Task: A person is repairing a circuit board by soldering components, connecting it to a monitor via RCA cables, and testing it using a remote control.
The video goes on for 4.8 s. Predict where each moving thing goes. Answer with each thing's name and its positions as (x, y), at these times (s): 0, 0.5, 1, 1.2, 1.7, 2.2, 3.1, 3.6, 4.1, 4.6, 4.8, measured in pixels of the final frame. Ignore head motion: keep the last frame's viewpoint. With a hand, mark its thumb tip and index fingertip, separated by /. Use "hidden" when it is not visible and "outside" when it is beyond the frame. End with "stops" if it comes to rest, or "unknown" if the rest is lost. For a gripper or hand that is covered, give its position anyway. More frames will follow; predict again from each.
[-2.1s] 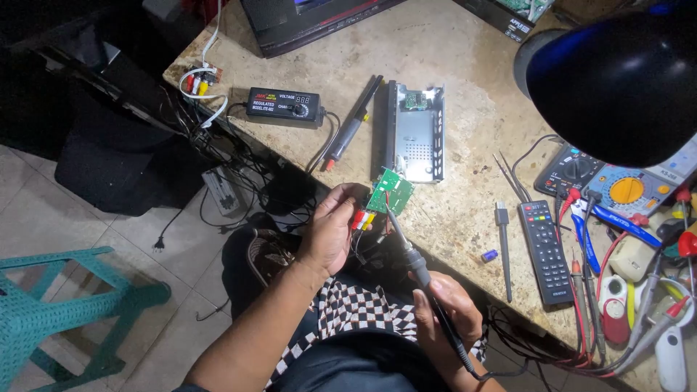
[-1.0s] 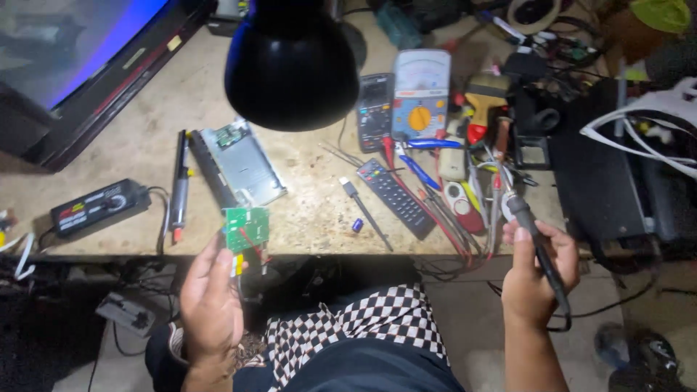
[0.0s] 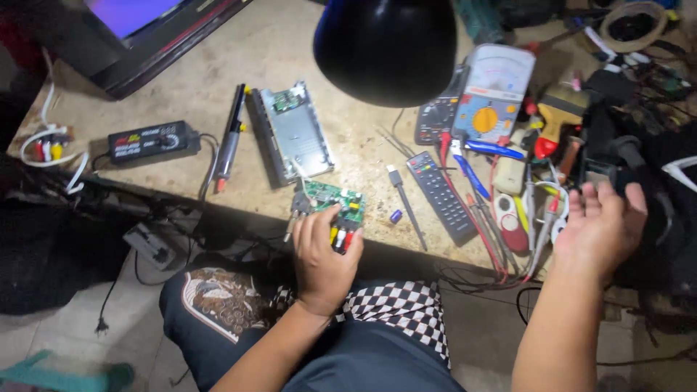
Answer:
green circuit board with RCA plugs: (332, 204) (323, 201) (317, 196) (312, 194) (308, 193) (306, 194) (316, 199) stops
small blue capacitor: (395, 217) (395, 217) (395, 217) (395, 217) (395, 217) (395, 217) (395, 217) (382, 206) (374, 213) stops
left hand: (356, 229)/(338, 209) (348, 238)/(334, 211) (350, 229)/(325, 201) (350, 224)/(320, 196) (342, 218)/(325, 201) (343, 220)/(320, 203) (334, 231)/(283, 197) (345, 233)/(293, 200) stops
right hand: (605, 191)/(632, 184) (351, 219)/(345, 216) (345, 218)/(340, 212) (347, 213)/(337, 203) (342, 207)/(335, 200) (334, 216)/(335, 207) (401, 203)/(396, 198) (378, 210)/(377, 195) (375, 215)/(374, 202) (374, 213)/(372, 209) (378, 209)/(375, 212)

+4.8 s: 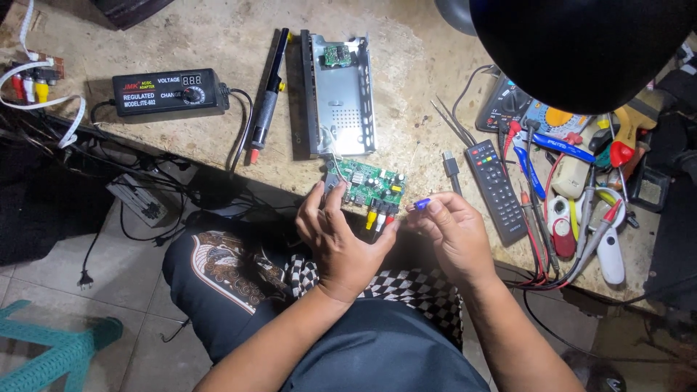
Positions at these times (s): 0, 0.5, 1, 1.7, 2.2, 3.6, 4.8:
small blue capacitor: (421, 204) (427, 192) (410, 199) (392, 195) (392, 194) (403, 196) (397, 193)
left hand: (392, 224)/(342, 183) (392, 224)/(343, 185) (393, 222)/(344, 183) (388, 220)/(340, 179) (370, 216)/(336, 182) (346, 208)/(336, 201) (345, 208)/(331, 198)
right hand: (431, 201)/(425, 201) (439, 185)/(431, 196) (412, 203)/(414, 191) (397, 202)/(401, 191) (395, 200)/(399, 190) (408, 199)/(411, 191) (407, 201)/(403, 193)

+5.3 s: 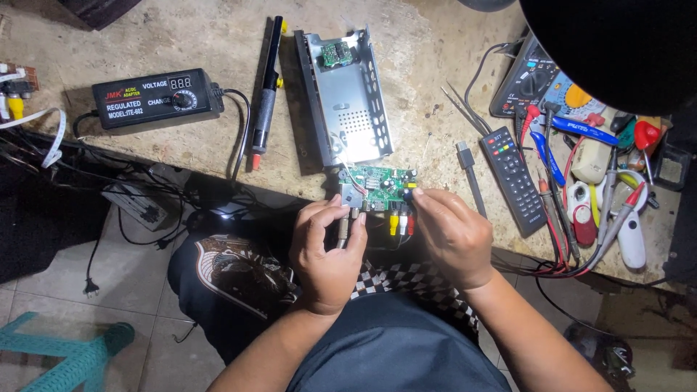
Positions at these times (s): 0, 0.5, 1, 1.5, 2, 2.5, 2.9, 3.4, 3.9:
green circuit board with RCA plugs: (377, 186) (380, 188) (384, 196) (388, 197) (389, 197) (381, 214) (330, 204) (322, 196) (319, 197)
small blue capacitor: (411, 195) (411, 195) (411, 213) (412, 214) (409, 212) (382, 225) hidden hidden hidden
left hand: (362, 213)/(348, 208) (364, 214)/(352, 211) (403, 232)/(408, 224) (418, 232)/(418, 218) (417, 234)/(416, 218) (395, 242)/(366, 219) (306, 229)/(293, 214) (292, 218)/(284, 201) (283, 216)/(280, 203)
right hand: (419, 203)/(411, 196) (418, 218)/(414, 201) (427, 200)/(425, 177) (427, 196)/(425, 183) (432, 194)/(424, 184) (436, 196)/(425, 183) (372, 189)/(367, 147) (330, 236)/(334, 222) (301, 307)/(275, 277)

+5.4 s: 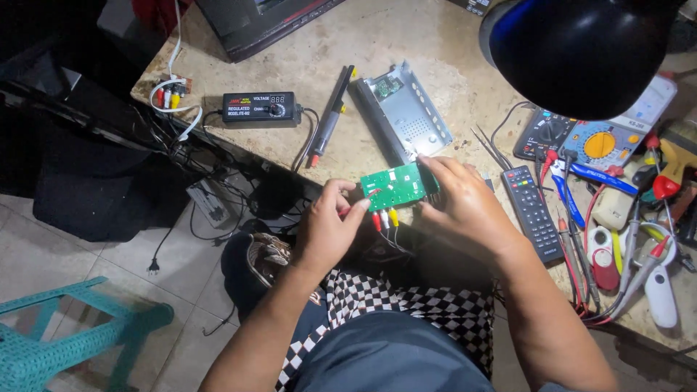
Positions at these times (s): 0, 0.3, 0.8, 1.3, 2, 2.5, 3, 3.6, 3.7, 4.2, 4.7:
green circuit board with RCA plugs: (393, 186) (386, 186) (398, 181) (403, 178) stops
soldering iron: hidden hidden hidden hidden hidden hidden outside (684, 238) (647, 242) (458, 197) (447, 196)
thin solder wire: hidden hidden hidden hidden hidden hidden hidden (342, 236) (344, 240) (347, 213) (360, 176)
left hand: (366, 207)/(353, 191) (356, 174)/(353, 171) (366, 177)/(367, 166) (364, 164)/(364, 154) (356, 182)/(355, 154) (330, 225)/(336, 226) (320, 209)/(323, 204) (292, 237)/(314, 229) (300, 232)/(315, 233) (333, 176)/(347, 183) (346, 177)/(352, 170)
right hand: (423, 211)/(421, 160) (412, 215)/(416, 167) (423, 212)/(428, 163) (426, 227)/(436, 186) (428, 236)/(446, 197) (625, 274)/(628, 269) outside outside (670, 282)/(681, 272) (486, 197)/(485, 200) (476, 197)/(477, 199)

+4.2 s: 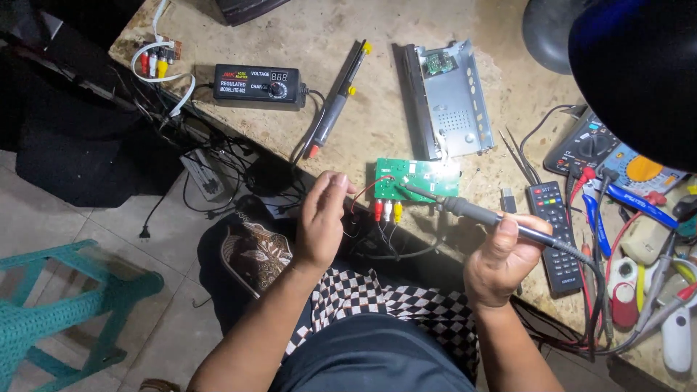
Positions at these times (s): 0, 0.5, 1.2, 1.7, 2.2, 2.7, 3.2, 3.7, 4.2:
soldering iron: (479, 215) (467, 212) (460, 214) (459, 214) (456, 214) (457, 213) (457, 214) (464, 217) (457, 214)
thin solder wire: (352, 223) (371, 182) stops
left hand: (339, 180)/(355, 188) (354, 182)/(362, 173) (365, 185)/(364, 182) (368, 185)/(367, 182) (371, 187)/(369, 183) (370, 189)/(370, 182) (374, 188)/(373, 180) (362, 187)/(367, 173) (367, 189)/(363, 183)
right hand: (512, 221)/(509, 222) (501, 220)/(501, 220) (490, 222)/(492, 222) (488, 223)/(491, 222) (488, 225)/(493, 225) (486, 226)/(490, 225) (488, 227)/(492, 226) (499, 231)/(501, 229) (487, 227)/(490, 225)

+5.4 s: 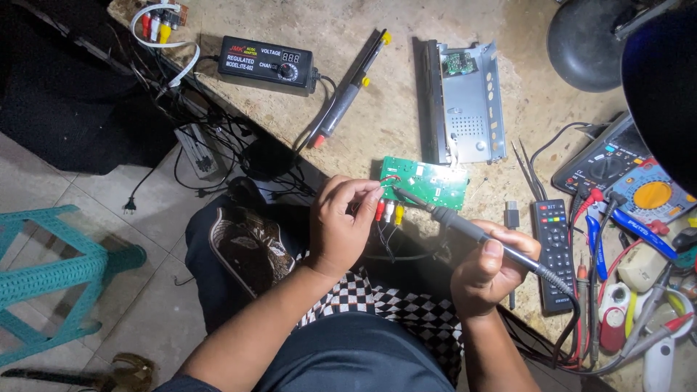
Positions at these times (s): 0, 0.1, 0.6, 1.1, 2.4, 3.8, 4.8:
soldering iron: (464, 225) (464, 225) (464, 226) (465, 225) (465, 228) (462, 228) (498, 248)
thin solder wire: (387, 188) (387, 188) (388, 188) (387, 189) (386, 186) (387, 194) (333, 251)
left hand: (381, 191)/(379, 186) (381, 191)/(379, 186) (382, 191)/(381, 187) (382, 192)/(379, 186) (377, 191)/(376, 181) (381, 193)/(382, 178) (311, 214)/(296, 203)
right hand: (495, 242)/(499, 240) (493, 242)/(496, 238) (494, 241)/(498, 239) (499, 244)/(501, 241) (499, 245)/(502, 242) (489, 247)/(496, 244) (532, 276)/(542, 275)

